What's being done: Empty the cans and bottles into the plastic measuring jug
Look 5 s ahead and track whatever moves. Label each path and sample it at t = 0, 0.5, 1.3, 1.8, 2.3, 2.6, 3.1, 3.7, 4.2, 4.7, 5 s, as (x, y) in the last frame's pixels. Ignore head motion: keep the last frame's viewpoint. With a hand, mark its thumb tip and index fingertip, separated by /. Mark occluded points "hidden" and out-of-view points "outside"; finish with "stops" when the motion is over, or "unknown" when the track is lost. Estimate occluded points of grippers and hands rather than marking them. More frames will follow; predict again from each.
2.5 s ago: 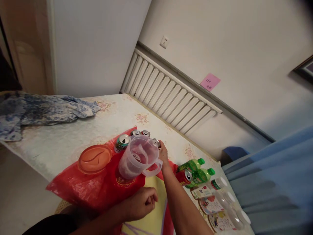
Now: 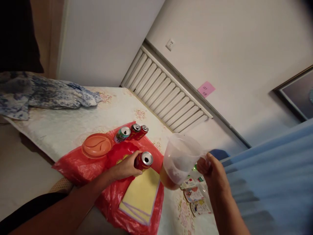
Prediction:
clear plastic measuring jug: (179, 161) (170, 179) (167, 174) stops
left hand: (140, 174)/(145, 156) (139, 167)/(144, 151) (137, 167)/(144, 151) stops
right hand: (206, 153)/(208, 167) (191, 163)/(187, 160) (179, 157)/(176, 157) (178, 155)/(175, 156) (176, 154)/(174, 154) stops

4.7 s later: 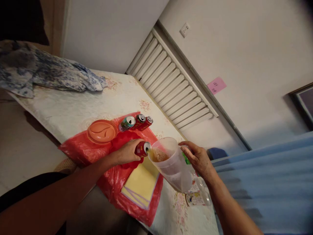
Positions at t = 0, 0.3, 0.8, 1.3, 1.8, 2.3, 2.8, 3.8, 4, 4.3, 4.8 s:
red drink can: (143, 149) (143, 150) (142, 149) (142, 148) (148, 172) (148, 182) (154, 172) (180, 181) (180, 179) (179, 175) (178, 174)
clear plastic measuring jug: (171, 164) (171, 165) (171, 164) (167, 161) (165, 140) (143, 138) (147, 138) stops
left hand: (140, 158)/(146, 144) (139, 158)/(146, 144) (139, 158)/(146, 143) (139, 157)/(145, 142) (139, 188)/(154, 166) (137, 200)/(153, 178) (147, 185)/(158, 168) (159, 189)/(164, 177) (160, 190)/(164, 180) (159, 192)/(164, 182) (157, 191)/(161, 182)
right hand: (181, 147)/(178, 148) (181, 147)/(178, 147) (180, 147)/(177, 147) (186, 147)/(183, 148) (189, 139)/(191, 149) (165, 139)/(164, 146) (165, 177)/(165, 169) (175, 182)/(181, 181) (176, 179)/(182, 178) (174, 176)/(178, 176) (173, 177)/(178, 175)

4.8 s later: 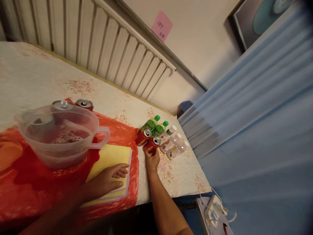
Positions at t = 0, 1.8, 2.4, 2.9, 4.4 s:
left hand: (122, 183)/(129, 167) (124, 181)/(128, 170) (122, 182)/(128, 172) (122, 182)/(127, 171) (105, 189)/(112, 185)

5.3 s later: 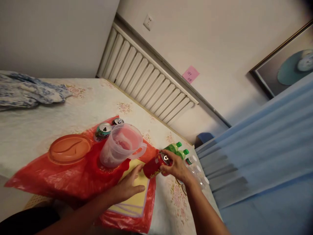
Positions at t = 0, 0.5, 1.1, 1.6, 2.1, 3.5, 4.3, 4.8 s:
red drink can: (156, 165) (140, 181) (132, 188) (128, 172) hidden (123, 156) stops
clear plastic measuring jug: (121, 146) (121, 146) (122, 140) (154, 140) (160, 166) (153, 165) stops
left hand: (144, 187)/(144, 164) (134, 197)/(143, 176) (123, 208)/(136, 181) (121, 188)/(134, 165) unknown
right hand: (161, 166)/(160, 151) (154, 156)/(152, 148) (145, 133)/(148, 144) (179, 128)/(183, 140) (181, 144)/(180, 147) (162, 146)/(162, 146) stops

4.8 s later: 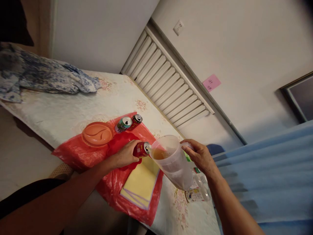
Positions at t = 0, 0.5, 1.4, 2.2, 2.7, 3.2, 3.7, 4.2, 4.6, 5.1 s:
red drink can: (142, 149) (142, 149) (142, 150) (142, 150) (141, 150) (141, 150) (142, 149) (136, 138) (126, 130) (119, 130)
clear plastic measuring jug: (173, 163) (173, 162) (173, 162) (173, 162) (172, 162) (172, 162) (169, 159) (167, 151) (149, 139) (143, 141)
left hand: (139, 158)/(144, 144) (138, 158)/(144, 144) (138, 158)/(144, 144) (139, 157)/(144, 144) (139, 157)/(144, 144) (140, 158)/(143, 146) (137, 157)/(142, 144) (136, 146)/(136, 132) (130, 137)/(123, 123) (125, 138)/(117, 124)
right hand: (182, 146)/(180, 146) (182, 146)/(180, 146) (182, 146)/(180, 146) (181, 145)/(179, 145) (180, 145)/(178, 145) (179, 146)/(178, 145) (186, 147)/(184, 147) (195, 147)/(194, 159) (175, 139)/(174, 149) (164, 146)/(159, 154)

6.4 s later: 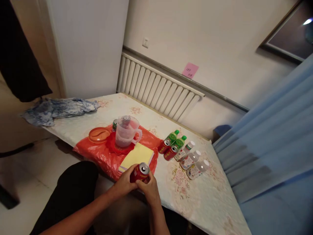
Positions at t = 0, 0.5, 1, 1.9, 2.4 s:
red drink can: (140, 173) (162, 172) (176, 165) hidden hidden
left hand: (139, 183)/(141, 165) (139, 163)/(141, 162) (138, 160)/(139, 162) stops
right hand: (137, 181)/(140, 167) (161, 174)/(164, 169) (174, 165)/(179, 163) unknown

